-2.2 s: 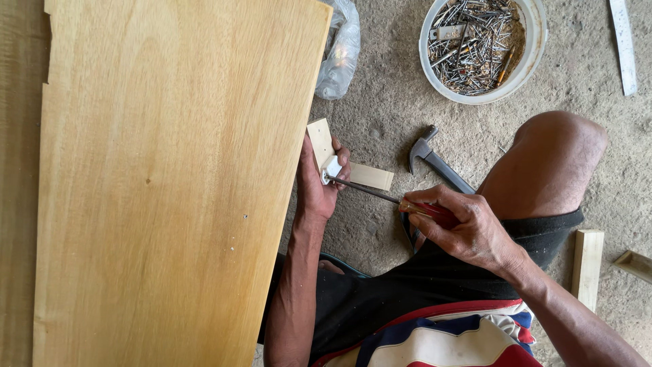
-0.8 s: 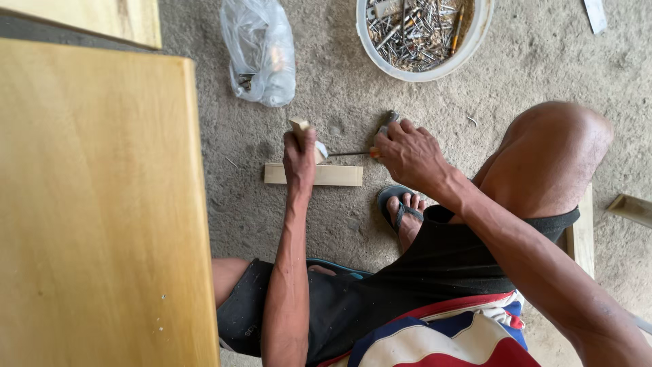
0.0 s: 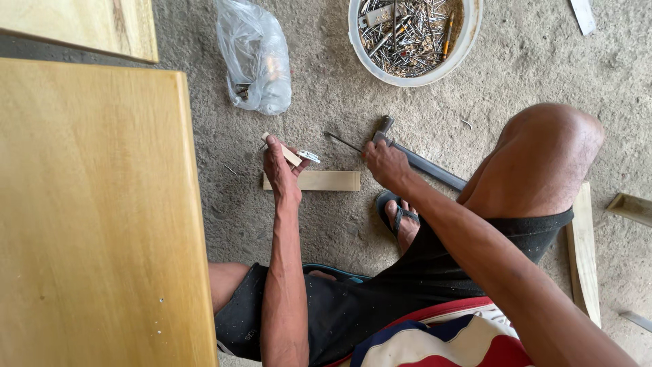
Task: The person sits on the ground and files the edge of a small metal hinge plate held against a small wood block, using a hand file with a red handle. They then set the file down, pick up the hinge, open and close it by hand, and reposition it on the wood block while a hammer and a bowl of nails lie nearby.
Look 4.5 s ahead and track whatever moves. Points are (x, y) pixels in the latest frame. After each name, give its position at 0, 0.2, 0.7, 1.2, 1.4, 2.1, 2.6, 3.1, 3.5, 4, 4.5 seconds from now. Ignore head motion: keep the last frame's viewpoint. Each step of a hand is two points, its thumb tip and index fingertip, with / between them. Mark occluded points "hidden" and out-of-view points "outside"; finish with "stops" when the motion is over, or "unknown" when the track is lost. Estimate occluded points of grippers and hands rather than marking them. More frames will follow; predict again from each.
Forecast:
red-handled screwdriver: (359, 150) (354, 152) (342, 159) (342, 159) (342, 159) (342, 159) (342, 159) (342, 159) (342, 159) (342, 159) (367, 165)
small wood block: (284, 152) (295, 155) (273, 163) (282, 148) (278, 152) (278, 136) (271, 137) (264, 138) (259, 139) (233, 131) (233, 131)
white hinge-like cabinet catch: (309, 156) (315, 161) (335, 174) (350, 150) (343, 124) (311, 96) stops
claw hammer: (423, 165) (423, 165) (423, 165) (423, 165) (423, 165) (323, 151) (277, 159) (252, 154) (325, 83) (473, 133) (439, 128)
left hand: (268, 134)/(283, 140) (277, 137)/(296, 143) (251, 142)/(288, 146) (294, 148)/(269, 138) (290, 155)/(266, 146) (276, 145)/(251, 123) (253, 149)/(233, 138) (250, 147)/(228, 133) (245, 143)/(221, 127) (312, 143)/(319, 130) (352, 149)/(359, 140)
right hand: (351, 154)/(363, 135) (312, 159)/(315, 133) (313, 176)/(314, 171) (327, 142)/(334, 143) (338, 110)/(346, 112) (324, 154)/(320, 135) (245, 114)/(262, 128) (227, 134)/(247, 129) (285, 109)/(297, 98) (431, 111)/(437, 106) (367, 157)/(365, 138)

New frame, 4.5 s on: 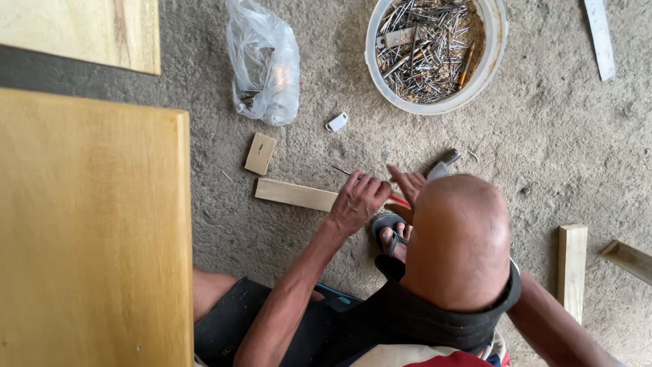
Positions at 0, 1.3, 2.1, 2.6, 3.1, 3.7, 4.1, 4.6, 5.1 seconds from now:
red-handled screwdriver: (385, 195) (391, 126) stops
white hinge-like cabinet catch: (337, 122) (332, 122) (351, 161) (347, 169) (343, 181) (341, 173) (347, 157) (345, 158) (350, 194)
flat wood strip: (304, 197) (320, 191) (321, 176) (328, 165) (328, 165) (328, 165) (332, 158) (334, 160) (372, 160)
left hand: (377, 186)/(386, 178) (345, 183)/(330, 159) (360, 175)/(348, 136) (360, 170)/(352, 138) (363, 187)/(349, 157) (362, 168)/(347, 143) (366, 157)/(356, 124) (356, 162)/(344, 135) (362, 186)/(350, 157)
right hand: (392, 197)/(392, 177) (334, 109)/(327, 94) (353, 151)/(365, 137) (359, 163)/(364, 151) (360, 169)/(362, 172) (373, 103)/(361, 100) (373, 140)/(373, 133) (372, 144)/(377, 132) (375, 180)/(370, 164)

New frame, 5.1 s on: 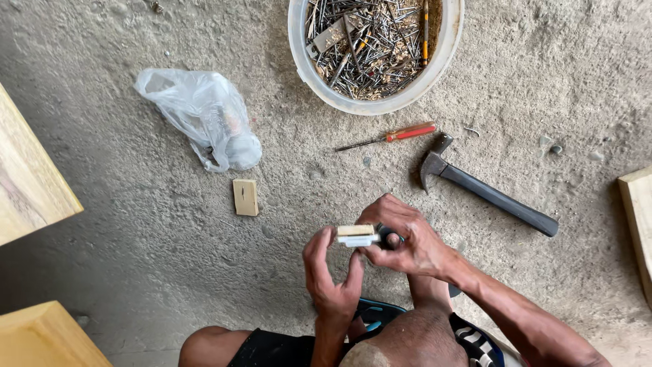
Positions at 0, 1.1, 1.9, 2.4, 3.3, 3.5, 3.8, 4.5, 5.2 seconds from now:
white hinge-like cabinet catch: (358, 240) (321, 239) (319, 246) (307, 244) (276, 292) (254, 324) (263, 275) (244, 231) (284, 226)
flat wood strip: (356, 230) (368, 236) (378, 252) (409, 238) (285, 246) (262, 276) (269, 237) (243, 267) (243, 267)
left hand: (359, 249)/(332, 230) (326, 252)/(335, 234) (334, 253)/(315, 236) (322, 252)/(306, 241) (306, 278)/(285, 264) (281, 304)/(260, 294) (281, 265)/(267, 254) (259, 224)/(255, 216) (306, 231)/(300, 210)
right hand: (366, 250)/(357, 230) (342, 236)/(337, 227) (343, 239)/(339, 232) (323, 227)/(325, 225) (283, 176)/(283, 175) (338, 184)/(342, 180) (522, 214)/(531, 182) (374, 198)/(370, 190) (298, 231)/(304, 222)

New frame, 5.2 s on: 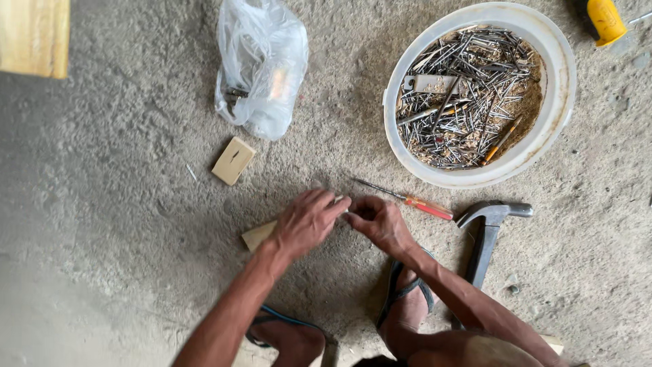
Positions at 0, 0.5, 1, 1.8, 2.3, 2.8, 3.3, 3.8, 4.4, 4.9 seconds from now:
white hinge-like cabinet catch: (341, 204) (316, 213) (317, 213) (303, 211) (302, 210) (304, 196) (304, 196) (304, 196) (312, 199) (270, 203)
left hand: (332, 217)/(345, 194) (330, 233)/(311, 201) (326, 231)/(308, 201) (308, 234)/(293, 205) (308, 233)/(293, 204) (315, 236)/(292, 202) (331, 243)/(326, 238) (281, 213)/(280, 208) (274, 205)/(279, 202) (252, 200)/(271, 195)
right hand: (341, 215)/(345, 209) (320, 227)/(328, 222) (360, 236)/(356, 228) (355, 243)/(351, 234) (352, 240)/(349, 231) (351, 238)/(352, 232) (342, 238)/(348, 228) (329, 220)/(327, 190) (329, 205)/(316, 187) (296, 207)/(286, 201)

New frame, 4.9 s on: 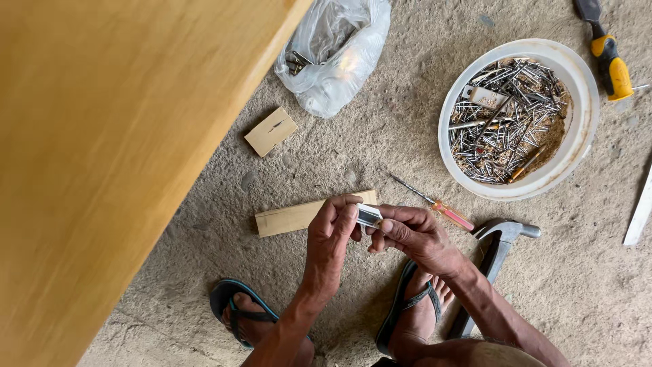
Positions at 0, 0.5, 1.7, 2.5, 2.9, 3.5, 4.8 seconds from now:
white hinge-like cabinet catch: (368, 216) (355, 208) (358, 199) (375, 195) (362, 202) (355, 200) (359, 191)
left hand: (352, 210)/(363, 208) (350, 209)/(353, 202) (347, 210)/(348, 190) (339, 212)/(333, 208) (356, 210)/(358, 191) (355, 203)/(358, 193) (346, 196)/(350, 186)
right hand: (389, 225)/(369, 217) (371, 218)/(358, 207) (370, 215)/(360, 187) (383, 200)/(375, 185) (377, 203)/(364, 191) (375, 218)/(368, 200) (351, 213)/(363, 176)

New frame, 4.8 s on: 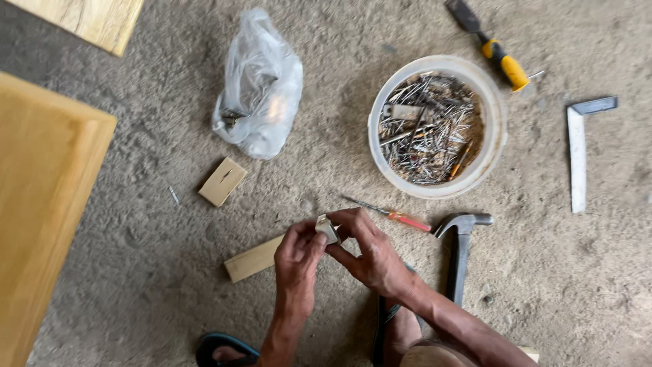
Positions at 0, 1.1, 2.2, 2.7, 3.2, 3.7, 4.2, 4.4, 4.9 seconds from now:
white hinge-like cabinet catch: (327, 229) (222, 215) (233, 197) (237, 195) (248, 198) (263, 199) (311, 214) (312, 214) (307, 217)
small metal strike plate: hidden hidden (239, 172) (240, 193) (254, 195) (299, 153) (312, 147) stops
left hand: (318, 236)/(321, 224) (215, 218)/(217, 215) (224, 205)/(226, 197) (236, 203)/(241, 193) (240, 203)/(247, 190) (263, 207)/(264, 201) (310, 217)/(305, 212) (310, 218)/(301, 210) (310, 237)/(298, 205)
right hand: (323, 251)/(326, 215) (282, 201)/(278, 192) (241, 154)/(243, 161) (256, 201)/(250, 189) (266, 195)/(258, 188) (303, 166)/(304, 165) (327, 210)/(327, 200) (323, 231)/(326, 214) (322, 231)/(320, 216)

